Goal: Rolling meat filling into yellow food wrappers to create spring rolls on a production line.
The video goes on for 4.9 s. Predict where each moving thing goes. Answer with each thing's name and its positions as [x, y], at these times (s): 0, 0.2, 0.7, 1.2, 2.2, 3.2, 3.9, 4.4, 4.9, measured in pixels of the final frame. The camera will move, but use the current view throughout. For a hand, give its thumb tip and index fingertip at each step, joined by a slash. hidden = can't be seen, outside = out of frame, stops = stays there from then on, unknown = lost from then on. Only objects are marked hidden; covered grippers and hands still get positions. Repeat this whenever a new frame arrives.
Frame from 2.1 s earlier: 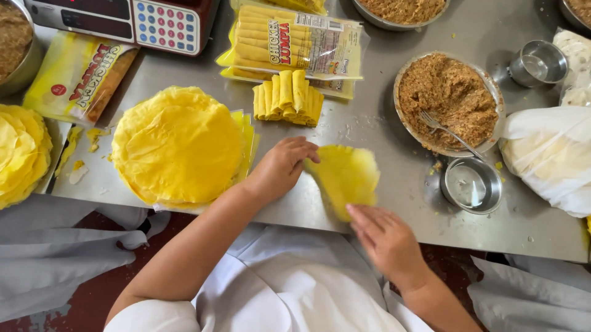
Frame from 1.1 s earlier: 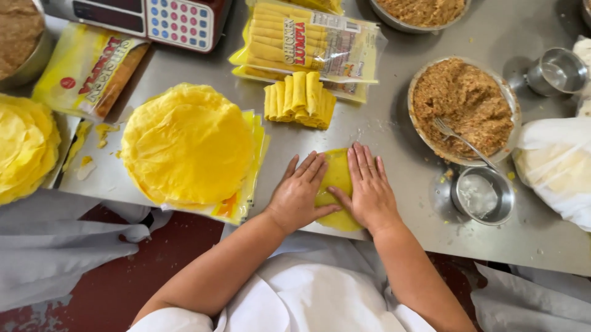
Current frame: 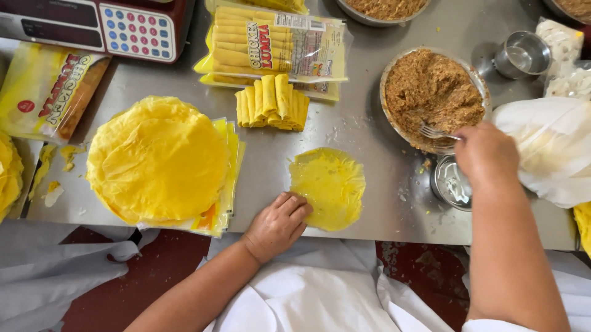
yellow spring roll wrapper: [327, 188] [327, 188] [327, 188] [327, 188] [333, 174] [327, 175] [332, 171] [332, 164] [331, 160]
metal fork: [445, 136] [433, 129] [425, 150] [375, 201] [446, 128] stops
dollop of meat filling: hidden hidden [392, 136] [327, 204] hidden hidden hidden hidden hidden
left hand: [305, 216]/[311, 208] [309, 217]/[311, 212] [308, 218]/[309, 212] [308, 217]/[306, 213] [330, 195]/[329, 176] [304, 189]/[309, 186] [325, 191]/[328, 186] [326, 178]/[325, 169] [321, 165]/[323, 156]
right hand: [458, 142]/[454, 137] [444, 133]/[434, 129] [437, 162]/[432, 151] [398, 205]/[392, 200] [330, 200]/[335, 181] [350, 198]/[342, 189] [331, 198]/[332, 178] [341, 183]/[337, 173] [345, 169]/[342, 156]

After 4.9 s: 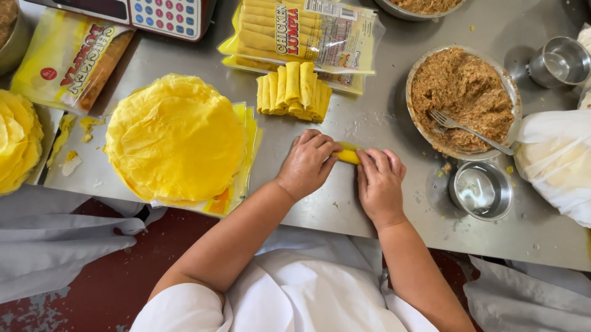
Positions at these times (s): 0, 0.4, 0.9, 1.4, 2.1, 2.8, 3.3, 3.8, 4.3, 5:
yellow spring roll wrapper: [347, 155] [350, 148] [348, 155] [323, 167] [246, 98] stops
yellow spring roll wrapper: hidden hidden hidden hidden hidden [177, 143] [252, 181] [385, 169] [346, 195] [342, 194]
left hand: [336, 159]/[339, 151] [340, 139]/[341, 137] [340, 159]/[344, 145] [327, 166]/[325, 152] [247, 68]/[240, 55] [203, 180]/[198, 176] [265, 165]/[266, 147] [355, 162]/[360, 157] [309, 220]/[321, 214] [318, 222]/[317, 218]
right hand: [360, 166]/[358, 152] [366, 148]/[364, 145] [353, 161]/[357, 150] [331, 182]/[343, 158] [335, 177]/[344, 159] [334, 178]/[344, 161] [336, 177]/[341, 161] [412, 188]/[417, 177] [450, 201]/[460, 189] [338, 186]/[349, 150]

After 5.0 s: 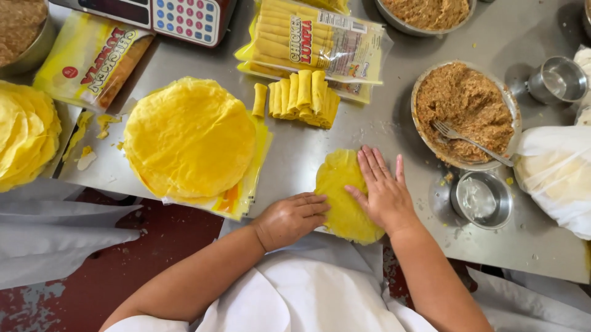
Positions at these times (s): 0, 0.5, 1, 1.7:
metal fork: [472, 143] [460, 137] [460, 145] [462, 149]
right hand: [345, 189]/[356, 155] [460, 144]/[474, 140] [467, 154]/[471, 160] [473, 161]/[467, 150]

